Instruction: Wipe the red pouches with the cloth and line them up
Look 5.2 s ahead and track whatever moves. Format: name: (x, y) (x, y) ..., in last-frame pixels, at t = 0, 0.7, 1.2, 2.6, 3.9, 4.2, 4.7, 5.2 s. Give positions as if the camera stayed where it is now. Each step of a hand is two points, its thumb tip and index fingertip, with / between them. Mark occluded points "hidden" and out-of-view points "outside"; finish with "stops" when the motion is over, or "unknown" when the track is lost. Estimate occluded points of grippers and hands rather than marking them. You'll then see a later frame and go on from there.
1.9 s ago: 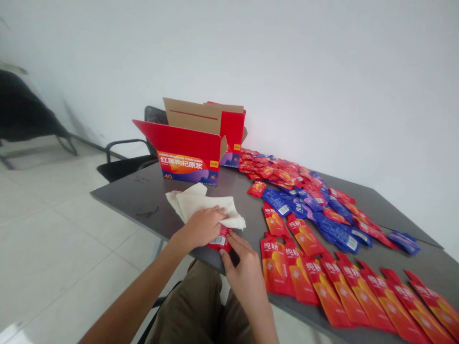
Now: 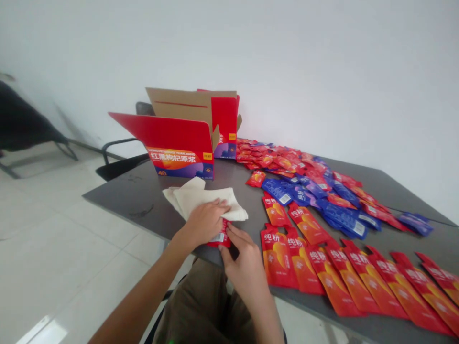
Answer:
white cloth: (202, 203) (195, 220) (195, 221) (199, 215) (201, 203) (194, 220) stops
left hand: (217, 220)/(231, 209) (206, 242)/(227, 226) (206, 241)/(226, 224) (208, 237)/(228, 223) (214, 223)/(230, 211) (205, 243)/(226, 226) stops
right hand: (227, 247)/(222, 226) (228, 247)/(219, 239) (227, 248)/(219, 239) (227, 248)/(219, 238) (226, 247)/(221, 229) (227, 248)/(219, 237) stops

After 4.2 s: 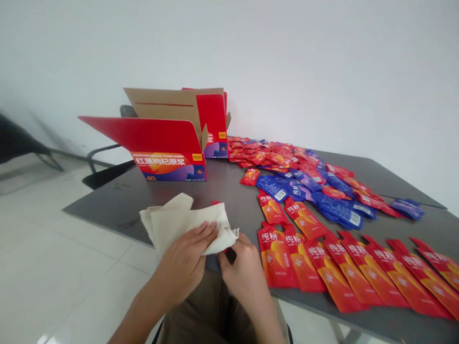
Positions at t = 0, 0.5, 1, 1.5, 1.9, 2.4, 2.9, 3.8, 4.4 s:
white cloth: (186, 226) (188, 223) (187, 225) (187, 226) (188, 222) (188, 225) (188, 225) (191, 213) (186, 226)
left hand: (200, 249)/(221, 229) (200, 248)/(222, 229) (199, 248)/(221, 228) (200, 249)/(221, 230) (200, 245)/(220, 226) (198, 248)/(221, 229) (199, 249)/(221, 228) (202, 237)/(222, 219) (199, 248)/(220, 229)

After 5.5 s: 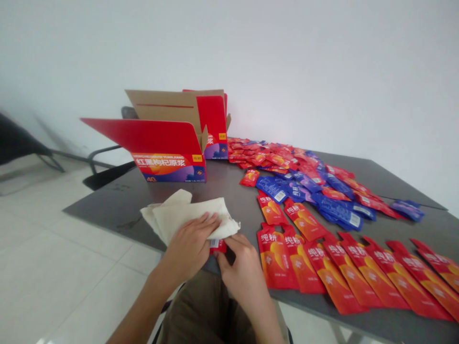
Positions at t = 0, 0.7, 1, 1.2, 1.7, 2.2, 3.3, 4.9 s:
white cloth: (188, 218) (187, 219) (188, 214) (190, 213) (189, 212) (189, 214) (184, 228) (185, 215)
left hand: (202, 238)/(222, 220) (200, 240)/(220, 221) (203, 233)/(221, 215) (202, 237)/(220, 218) (202, 234)/(220, 218) (201, 236)/(220, 220) (196, 250)/(220, 229) (201, 236)/(219, 219)

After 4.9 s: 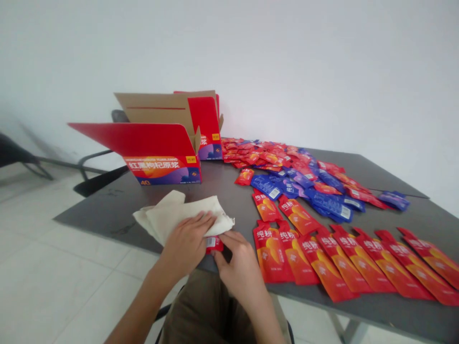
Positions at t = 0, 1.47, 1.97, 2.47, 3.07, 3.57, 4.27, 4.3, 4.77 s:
white cloth: (182, 217) (153, 207) (153, 207) (154, 207) (154, 206) (157, 206) (159, 208) stops
red pouch: (213, 239) (222, 203) (327, 202) (321, 209) (316, 216) (312, 218) stops
left hand: (198, 237)/(216, 219) (175, 221)/(187, 204) (175, 221)/(187, 205) (175, 222)/(186, 205) (175, 221)/(187, 205) (175, 222)/(188, 206) stops
right hand: (218, 252)/(209, 237) (228, 222)/(225, 209) (324, 197)/(323, 197) unknown

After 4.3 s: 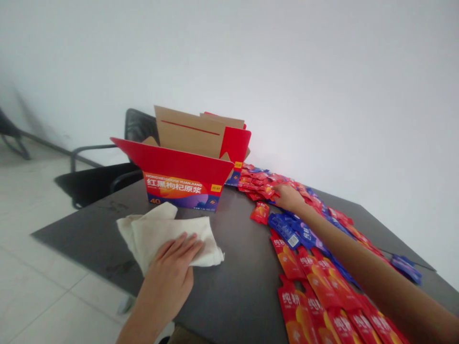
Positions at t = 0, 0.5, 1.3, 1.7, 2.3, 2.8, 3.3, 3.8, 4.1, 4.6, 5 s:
white cloth: (169, 239) (170, 239) (170, 238) (168, 238) (176, 239) (214, 262) (216, 265) (212, 268) (217, 247) stops
red pouch: hidden hidden (281, 185) (240, 237) (238, 279) (241, 287) (243, 292) (244, 290) (238, 292) stops
left hand: (185, 264)/(204, 242) (184, 265)/(205, 242) (185, 264)/(204, 243) (185, 263)/(204, 242) (190, 254)/(205, 237) (225, 299)/(252, 287) (221, 297)/(246, 277) (219, 297)/(244, 278) (228, 277)/(247, 262) stops
right hand: (276, 196)/(272, 192) (260, 196)/(261, 191) (279, 187)/(276, 183) (259, 253)/(240, 242) (238, 314)/(238, 277) (237, 310)/(236, 287) (240, 313)/(236, 288) (242, 314)/(237, 288) (243, 314)/(238, 293) stops

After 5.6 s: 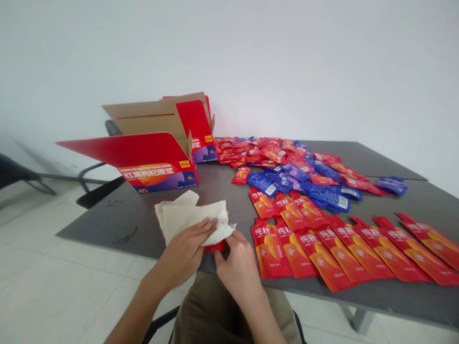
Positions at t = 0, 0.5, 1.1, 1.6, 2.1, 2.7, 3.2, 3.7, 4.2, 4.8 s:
white cloth: (192, 220) (188, 227) (187, 223) (187, 220) (190, 215) (193, 210) (192, 211) (188, 215) (188, 222) (182, 231)
left hand: (202, 240)/(222, 223) (201, 246)/(222, 226) (203, 242)/(221, 224) (204, 239)/(222, 221) (205, 235)/(222, 218) (208, 229)/(224, 214) (207, 229)/(223, 214) (202, 234)/(219, 216) (203, 241)/(221, 223) (201, 247)/(220, 227)

